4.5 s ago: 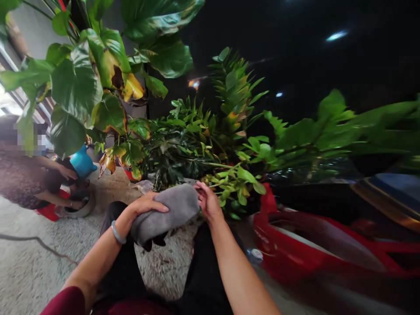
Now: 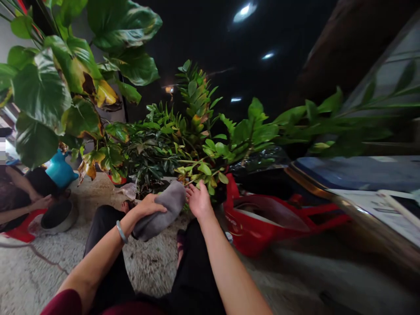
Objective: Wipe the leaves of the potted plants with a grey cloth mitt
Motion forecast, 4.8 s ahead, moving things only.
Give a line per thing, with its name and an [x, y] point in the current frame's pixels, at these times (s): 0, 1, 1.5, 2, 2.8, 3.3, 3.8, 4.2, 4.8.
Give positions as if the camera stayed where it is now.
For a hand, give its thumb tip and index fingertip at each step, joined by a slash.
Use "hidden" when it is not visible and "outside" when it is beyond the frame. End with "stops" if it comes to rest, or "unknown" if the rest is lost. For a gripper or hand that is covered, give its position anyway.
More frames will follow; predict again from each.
grey cloth mitt: [162, 213] [177, 176] [174, 151] [160, 167] [153, 207] [173, 236] [245, 206] [185, 233] [175, 194]
left hand: [167, 210]/[167, 207] [175, 169]/[177, 167] [172, 150]/[173, 149] [157, 165]/[160, 162] [155, 206]/[154, 199] [176, 225]/[175, 218] [136, 186]/[135, 180] [142, 188]/[142, 180] [143, 190]/[142, 182]
right hand: [199, 180]/[186, 184] [186, 183]/[188, 183] [186, 187]/[188, 186] [185, 187]/[186, 185] [187, 207]/[189, 199] [166, 245]/[186, 219] [230, 206]/[236, 197] [187, 227]/[197, 200] [172, 191]/[188, 170]

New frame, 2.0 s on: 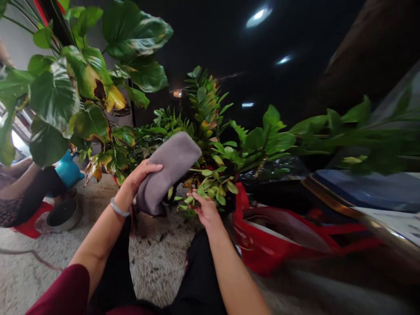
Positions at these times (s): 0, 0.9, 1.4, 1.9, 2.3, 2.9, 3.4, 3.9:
grey cloth mitt: [167, 172] [158, 213] [177, 244] [256, 218] [190, 243] [181, 201] [184, 199] [169, 218]
left hand: [164, 170]/[166, 167] [160, 212]/[159, 204] [181, 233]/[180, 225] [141, 189]/[140, 184] [147, 191]/[147, 184] [147, 194]/[147, 185] [146, 195]/[148, 188] [144, 189]/[146, 188]
right hand: [191, 193]/[193, 191] [193, 215]/[195, 206] [170, 253]/[192, 227] [240, 217]/[247, 208] [192, 237]/[204, 209] [178, 199]/[196, 177] [183, 196]/[201, 174] [168, 208]/[180, 188]

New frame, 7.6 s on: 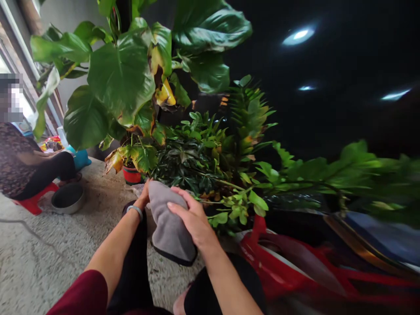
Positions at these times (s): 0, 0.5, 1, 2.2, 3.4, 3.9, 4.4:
grey cloth mitt: [169, 223] [168, 225] [171, 218] [179, 238] [179, 236] [187, 241] [197, 253]
right hand: [168, 200]/[169, 188] [168, 208]/[170, 196] [169, 202]/[172, 191] [180, 219]/[177, 202] [179, 215]/[177, 200] [191, 219]/[190, 206] [205, 239]/[199, 217]

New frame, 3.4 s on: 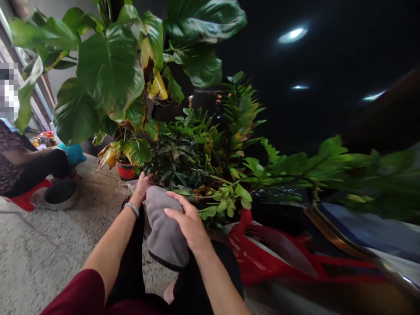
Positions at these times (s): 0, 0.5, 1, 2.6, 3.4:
grey cloth mitt: [166, 227] [174, 233] [183, 244] [210, 201] [185, 240]
left hand: [144, 170]/[155, 176] [147, 172]/[154, 175] [159, 176]/[162, 179] [169, 192]/[168, 189] [167, 190]/[166, 190]
right hand: [167, 208]/[167, 194] [178, 212]/[179, 199] [190, 230]/[187, 210] [214, 201]/[215, 188] [192, 218]/[192, 201]

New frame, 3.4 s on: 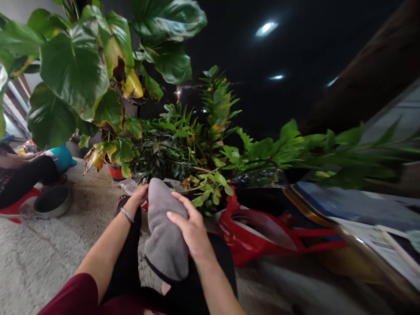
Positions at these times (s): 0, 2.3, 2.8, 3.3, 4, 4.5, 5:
grey cloth mitt: [166, 231] [127, 188] [123, 181] [167, 167] [162, 215] [162, 202] [170, 232]
right hand: [171, 210]/[172, 194] [130, 179]/[132, 170] [125, 179]/[123, 169] [163, 168]/[169, 156] [167, 192]/[170, 183] [166, 183]/[173, 175] [174, 212]/[173, 197]

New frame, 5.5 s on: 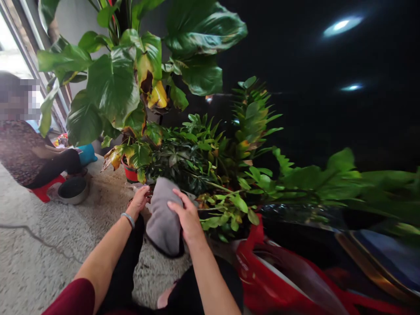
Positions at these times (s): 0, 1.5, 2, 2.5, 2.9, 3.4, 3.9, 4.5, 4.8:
grey cloth mitt: [165, 219] [146, 184] [190, 197] [186, 207] [183, 271] [211, 233] [253, 225] [220, 204] [202, 255]
right hand: [170, 202]/[172, 190] [149, 182]/[152, 169] [195, 189]/[202, 176] [186, 201]/[193, 188] [198, 261]/[198, 239] [228, 228]/[231, 221] [265, 223]/[266, 218] [222, 207]/[230, 196] [209, 233]/[212, 216]

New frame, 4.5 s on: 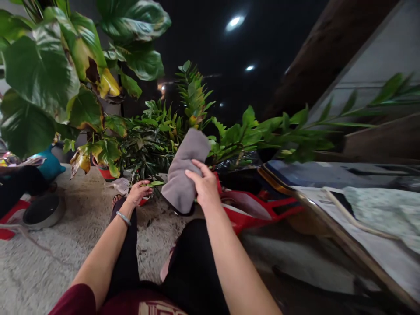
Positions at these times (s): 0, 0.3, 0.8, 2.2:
grey cloth mitt: [185, 173] [180, 220] [172, 225] [186, 198]
right hand: [186, 175]/[190, 165] [181, 199]/[181, 185] [171, 201]/[169, 185] [192, 192]/[193, 178]

